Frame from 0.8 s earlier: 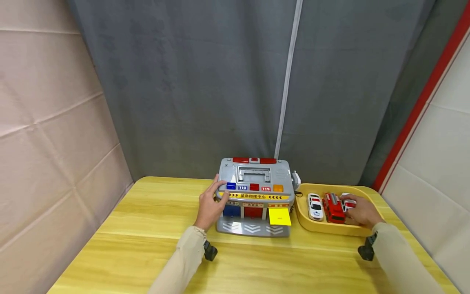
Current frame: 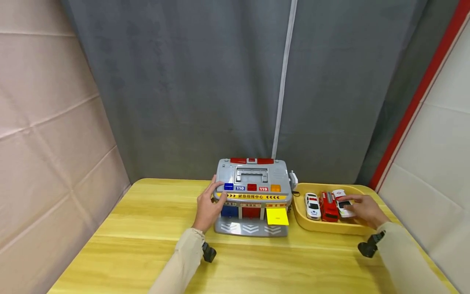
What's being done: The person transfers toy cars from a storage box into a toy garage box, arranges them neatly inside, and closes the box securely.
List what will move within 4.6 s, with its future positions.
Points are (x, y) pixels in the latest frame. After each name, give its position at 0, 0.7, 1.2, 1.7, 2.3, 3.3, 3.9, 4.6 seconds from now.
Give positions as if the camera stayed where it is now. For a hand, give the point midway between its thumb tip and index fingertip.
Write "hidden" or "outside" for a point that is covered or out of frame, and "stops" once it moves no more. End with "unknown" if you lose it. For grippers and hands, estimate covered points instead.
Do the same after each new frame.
white toy ambulance: (343, 203) (347, 197) (338, 197) (327, 202) (318, 209) (300, 227) (285, 235) (276, 230)
right hand: (346, 205) (349, 199) (338, 201) (326, 208) (318, 214) (301, 234) (285, 241) (276, 236)

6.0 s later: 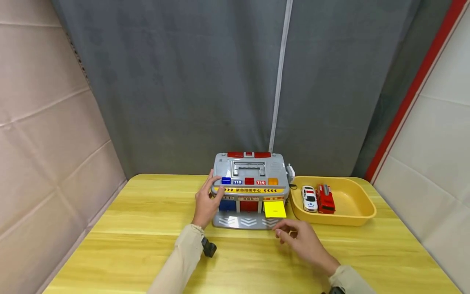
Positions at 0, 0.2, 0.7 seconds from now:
right hand: (275, 233) (276, 224) unknown

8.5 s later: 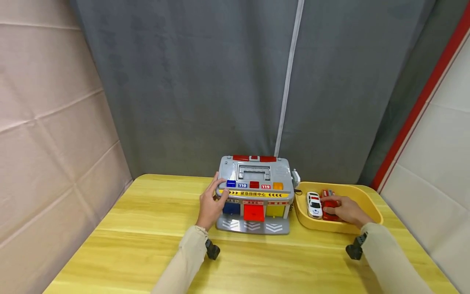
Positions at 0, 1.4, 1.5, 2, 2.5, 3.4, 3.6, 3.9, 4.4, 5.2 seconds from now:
red toy fire truck: (330, 206) (333, 200) (332, 199) (328, 195) (328, 199) (316, 210) (314, 214) (309, 222) (295, 228) (273, 234)
right hand: (325, 205) (329, 197) (329, 196) (326, 193) (324, 199) (314, 213) (311, 218) (304, 226) (292, 234) (269, 239)

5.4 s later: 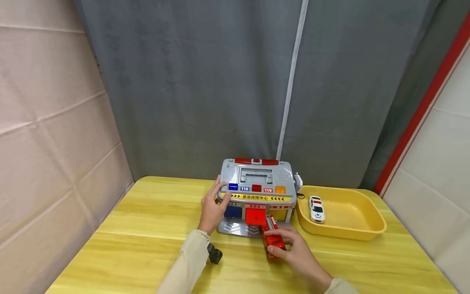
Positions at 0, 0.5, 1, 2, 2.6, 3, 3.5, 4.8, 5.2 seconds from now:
red toy fire truck: (272, 238) (265, 237) (262, 236) (257, 229) (254, 230) (254, 228) (254, 227) hidden hidden
right hand: (267, 243) (261, 240) (257, 236) (254, 227) (256, 228) (262, 230) (258, 231) (253, 242) (254, 233)

